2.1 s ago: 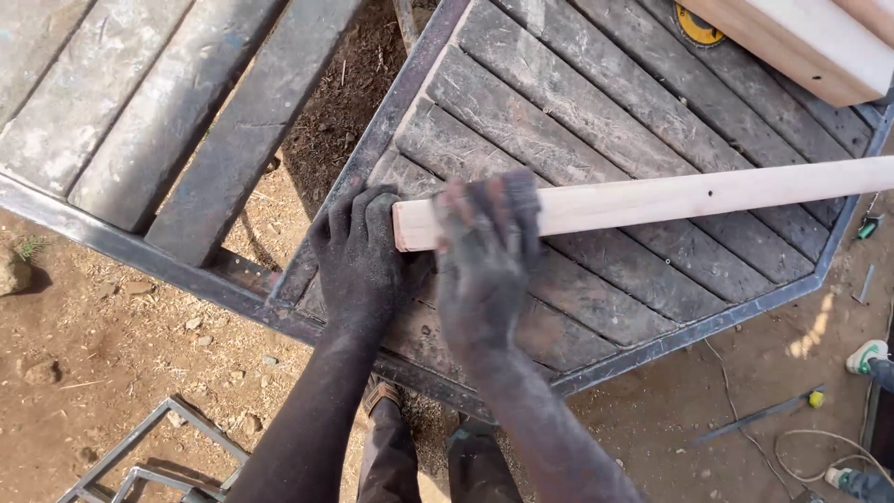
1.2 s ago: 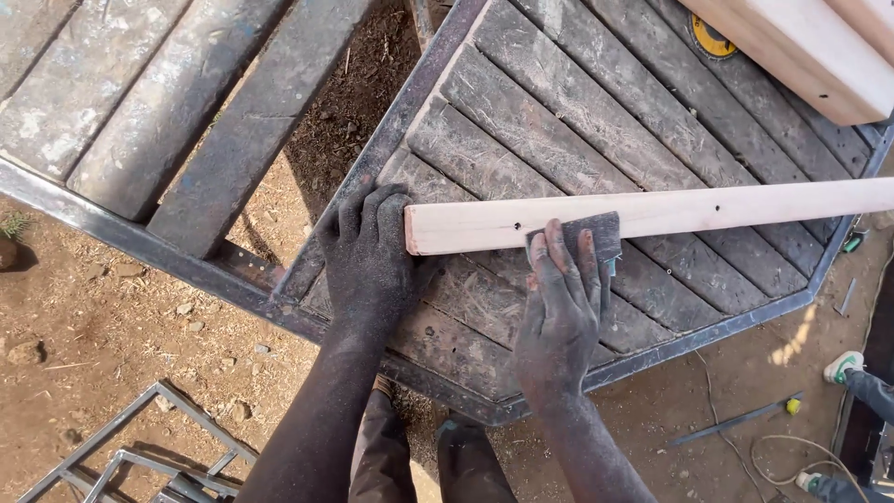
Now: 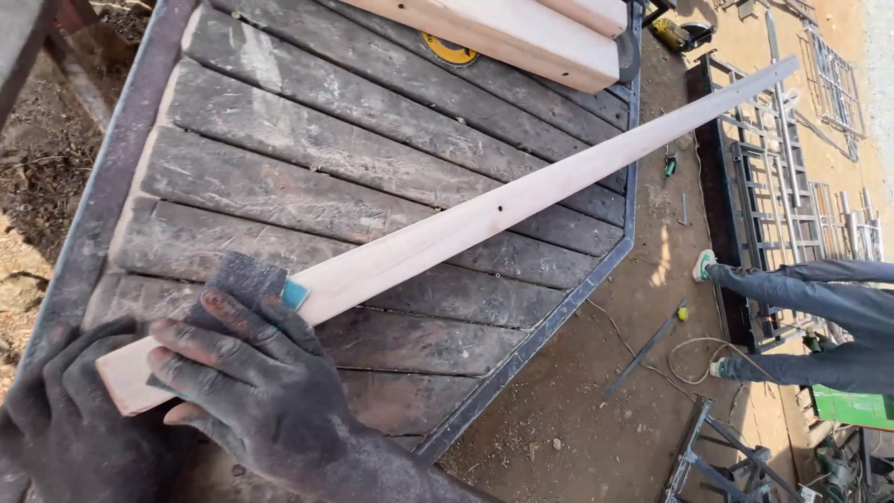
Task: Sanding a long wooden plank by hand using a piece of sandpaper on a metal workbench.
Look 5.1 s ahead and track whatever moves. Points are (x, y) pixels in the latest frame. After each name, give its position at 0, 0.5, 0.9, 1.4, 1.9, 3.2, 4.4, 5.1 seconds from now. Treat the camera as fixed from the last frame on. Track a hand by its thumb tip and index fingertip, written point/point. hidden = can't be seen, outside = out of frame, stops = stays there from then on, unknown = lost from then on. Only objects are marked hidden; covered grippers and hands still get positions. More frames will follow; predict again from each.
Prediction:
right hand: (160, 413)/(154, 361) (606, 160)/(598, 140) (476, 243)/(469, 214) (630, 156)/(629, 129) (594, 188)/(600, 156) (456, 248)/(462, 209) (497, 225)/(497, 188) (507, 217)/(499, 190)

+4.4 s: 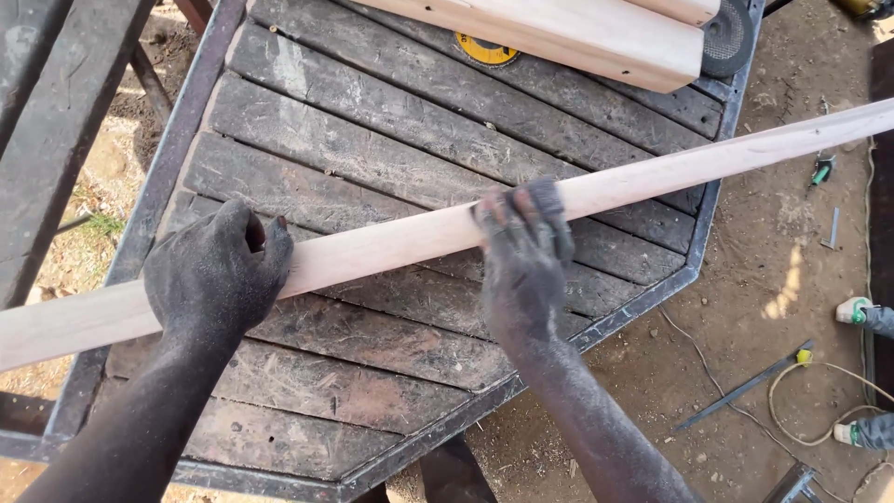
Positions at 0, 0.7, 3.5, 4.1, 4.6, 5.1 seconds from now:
right hand: (500, 231)/(499, 192) (507, 224)/(500, 194) (535, 259)/(523, 231) (536, 228)/(532, 199) (537, 223)/(514, 196) (552, 282)/(538, 256)

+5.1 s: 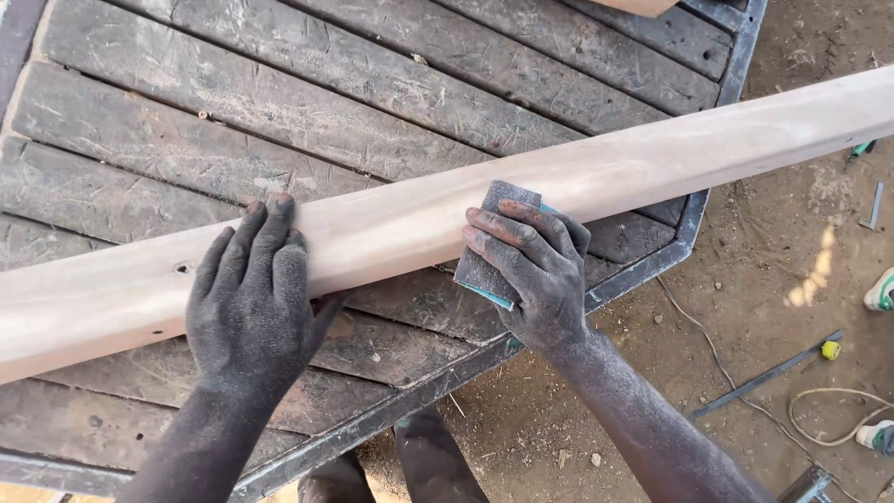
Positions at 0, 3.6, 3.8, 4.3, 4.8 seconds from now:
left hand: (346, 280)/(297, 240) (34, 307)/(40, 339) (18, 304)/(40, 359) (29, 303)/(43, 343) (27, 303)/(46, 331)
right hand: (484, 266)/(467, 232) (629, 85)/(648, 58) (298, 267)/(289, 201) (424, 144)/(445, 90) (494, 107)/(499, 78)

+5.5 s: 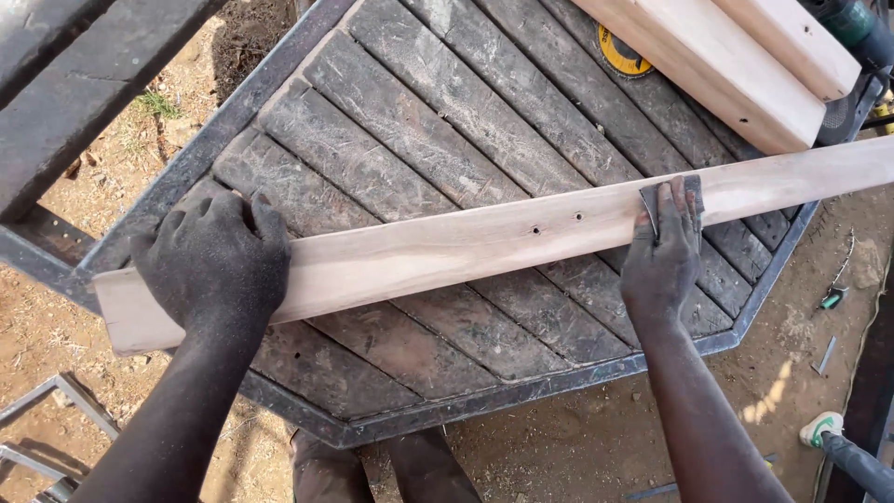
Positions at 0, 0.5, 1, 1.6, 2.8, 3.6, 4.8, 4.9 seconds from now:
left hand: (248, 201)/(245, 225) (246, 313)/(199, 253) (221, 349)/(136, 278) (187, 346)/(129, 278) (208, 342)/(132, 275) (145, 310)/(133, 275) (219, 328)/(126, 274) (219, 322)/(129, 272)
right hand: (644, 211)/(668, 182) (512, 258)/(514, 223) (291, 364)/(287, 316) (402, 316)/(408, 280) (370, 333)/(370, 296) (105, 385)/(119, 327) (453, 255)/(472, 220) (423, 254)/(450, 218)

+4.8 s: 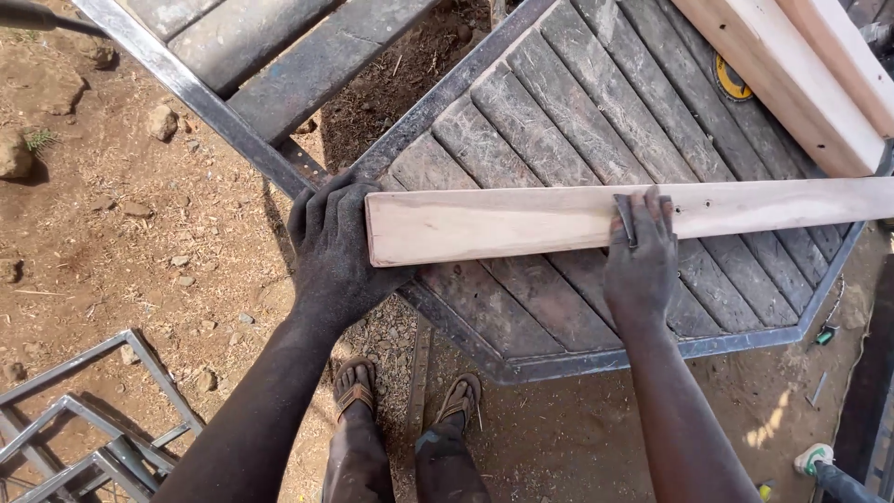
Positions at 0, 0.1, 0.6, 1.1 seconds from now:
right hand: (615, 222)/(633, 194) (590, 219)/(615, 190) (589, 235)/(605, 199) (464, 295)/(467, 254)

